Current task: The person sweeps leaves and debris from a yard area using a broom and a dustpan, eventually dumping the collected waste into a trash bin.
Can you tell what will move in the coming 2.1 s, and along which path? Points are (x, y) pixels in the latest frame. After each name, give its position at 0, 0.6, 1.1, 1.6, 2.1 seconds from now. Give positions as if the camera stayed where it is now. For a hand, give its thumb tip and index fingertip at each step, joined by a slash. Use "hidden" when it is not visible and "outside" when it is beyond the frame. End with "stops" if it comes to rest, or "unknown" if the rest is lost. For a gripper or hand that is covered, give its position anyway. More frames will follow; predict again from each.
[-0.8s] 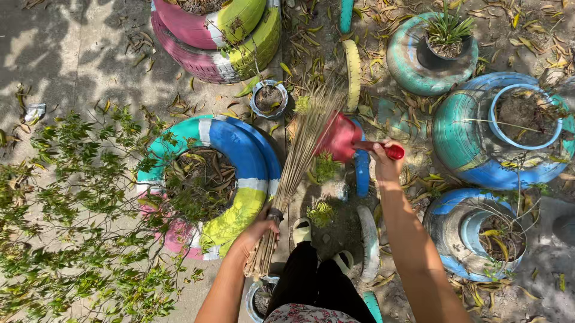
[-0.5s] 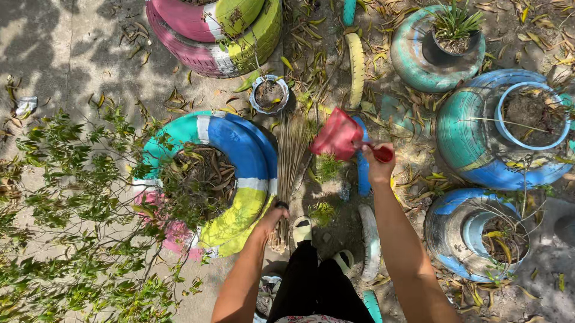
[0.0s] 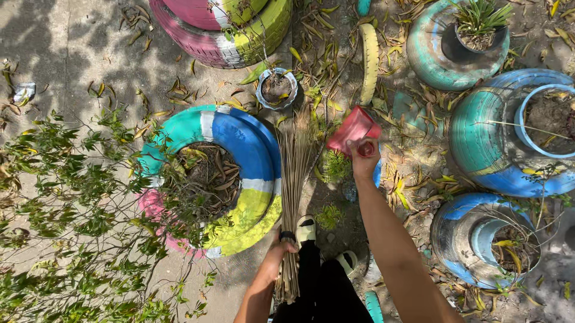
straw stick broom: (291, 199) (281, 180) (305, 194) (318, 194) (335, 203)
red long-handled dustpan: (356, 131) (352, 135) (340, 140) (348, 139) (365, 145)
left hand: (290, 251)/(287, 234) (285, 220)/(289, 220) (305, 221)/(308, 226) (310, 233)/(311, 235) (319, 245)/(318, 246)
right hand: (349, 143)/(361, 145) (331, 138)/(341, 135) (289, 162)/(299, 157) (338, 164)/(348, 160) (382, 171)/(396, 170)

